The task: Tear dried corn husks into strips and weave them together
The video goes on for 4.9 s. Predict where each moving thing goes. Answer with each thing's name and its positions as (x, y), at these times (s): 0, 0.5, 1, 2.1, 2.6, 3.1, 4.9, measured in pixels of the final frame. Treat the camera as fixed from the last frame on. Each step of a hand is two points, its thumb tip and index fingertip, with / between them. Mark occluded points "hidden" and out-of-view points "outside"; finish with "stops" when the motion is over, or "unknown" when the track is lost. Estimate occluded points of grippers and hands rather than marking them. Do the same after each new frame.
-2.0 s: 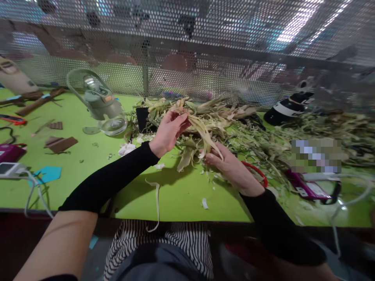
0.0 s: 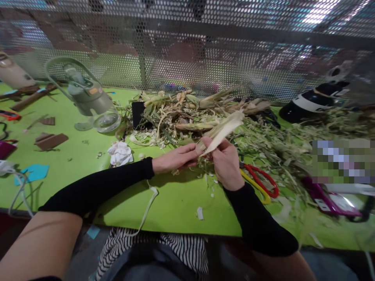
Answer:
bundle of pale corn husk strips: (217, 137) (194, 130) (209, 132) (208, 134) (212, 137) (231, 137) (205, 129)
scissors with red and yellow handles: (248, 174) (248, 174) (248, 174) (248, 174) (248, 174) (248, 174) (274, 157)
left hand: (204, 151)/(198, 158) (191, 138)/(192, 149) (191, 141)/(192, 155) (200, 146)/(192, 162) (204, 155)/(196, 168) (215, 149)/(212, 156) (207, 126)/(209, 135)
right hand: (201, 138)/(206, 145) (205, 135)/(198, 137) (200, 137)/(203, 144) (201, 139)/(204, 139) (207, 136)/(210, 125) (228, 129)/(224, 117) (259, 161)/(273, 166)

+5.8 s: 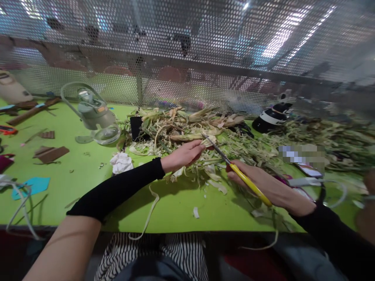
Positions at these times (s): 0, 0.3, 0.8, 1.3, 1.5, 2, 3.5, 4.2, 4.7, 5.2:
bundle of pale corn husk strips: (202, 144) (205, 146) (204, 144) (205, 146) (205, 146) (201, 144) (198, 141) (199, 143) (195, 144) (195, 146)
scissors with red and yellow handles: (234, 167) (235, 169) (242, 170) (235, 170) (236, 170) hidden (234, 165) stops
right hand: (220, 170)/(233, 176) (222, 171)/(238, 180) (228, 175)/(237, 178) (221, 175)/(233, 176) (223, 173)/(241, 179) unknown

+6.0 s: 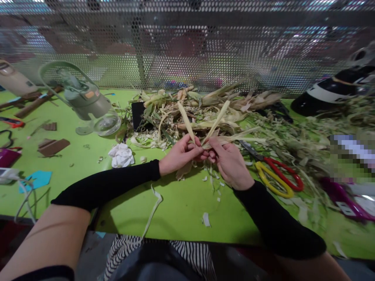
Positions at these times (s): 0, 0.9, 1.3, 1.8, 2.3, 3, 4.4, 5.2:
bundle of pale corn husk strips: (202, 140) (195, 139) (194, 139) (195, 138) (202, 143) (199, 140) (211, 139) (205, 141)
left hand: (207, 148)/(198, 145) (195, 140)/(194, 138) (196, 143)/(198, 139) (199, 147)/(200, 140) (205, 155)/(200, 148) (196, 141)/(191, 137) (203, 154)/(205, 154) (199, 147)/(200, 144)
right hand: (206, 137)/(209, 151) (200, 142)/(211, 137) (234, 136)/(252, 123) (210, 140)/(209, 138) (203, 143)/(203, 142) (206, 142)/(203, 142) (198, 150)/(196, 151) (201, 142)/(204, 146)

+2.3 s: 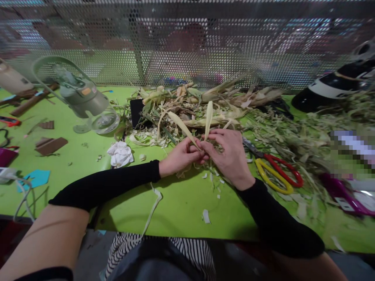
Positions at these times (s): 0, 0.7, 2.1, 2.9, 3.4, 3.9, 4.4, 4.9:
bundle of pale corn husk strips: (203, 140) (199, 137) (212, 136) (205, 138) (204, 138) (206, 138) (194, 136) (200, 141)
left hand: (206, 152)/(201, 145) (196, 138)/(191, 134) (204, 151)/(205, 151) (200, 144)/(200, 142) (201, 143)/(198, 139) (203, 150)/(199, 146) (197, 140)/(191, 138) (201, 148)/(198, 146)
right hand: (203, 141)/(203, 140) (206, 140)/(203, 140) (198, 148)/(196, 148) (201, 140)/(204, 143) (204, 139)/(217, 137) (205, 138)/(212, 142) (196, 149)/(198, 150) (204, 145)/(203, 140)

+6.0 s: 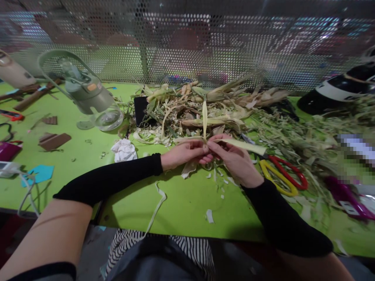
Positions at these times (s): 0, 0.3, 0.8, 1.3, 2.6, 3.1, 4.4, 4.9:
left hand: (209, 151)/(211, 152) (209, 149)/(209, 152) (209, 149)/(204, 147) (206, 146)/(203, 144) (211, 149)/(204, 147) (208, 147)/(202, 146) (204, 144)/(200, 143) (204, 149)/(201, 147)
right hand: (206, 142)/(207, 144) (205, 142)/(209, 143) (205, 139)/(211, 142) (206, 141)/(208, 140) (204, 141)/(212, 145) (204, 140)/(211, 143) (203, 145)/(205, 144) (206, 142)/(200, 140)

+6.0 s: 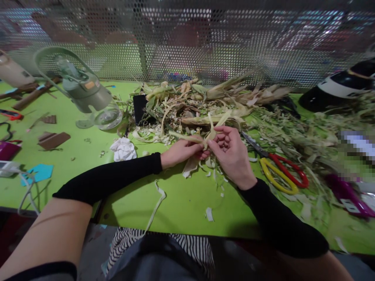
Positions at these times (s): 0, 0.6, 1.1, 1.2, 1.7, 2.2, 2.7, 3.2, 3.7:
left hand: (206, 146)/(206, 148) (207, 142)/(207, 147) (210, 148)/(207, 152) stops
right hand: (206, 140)/(212, 130) (208, 137)/(214, 144) (213, 137)/(217, 129) (216, 136)/(210, 132) (209, 142)/(207, 146) (209, 142)/(202, 144) (205, 145)/(199, 150) (202, 145)/(199, 142) (205, 144)/(198, 139)

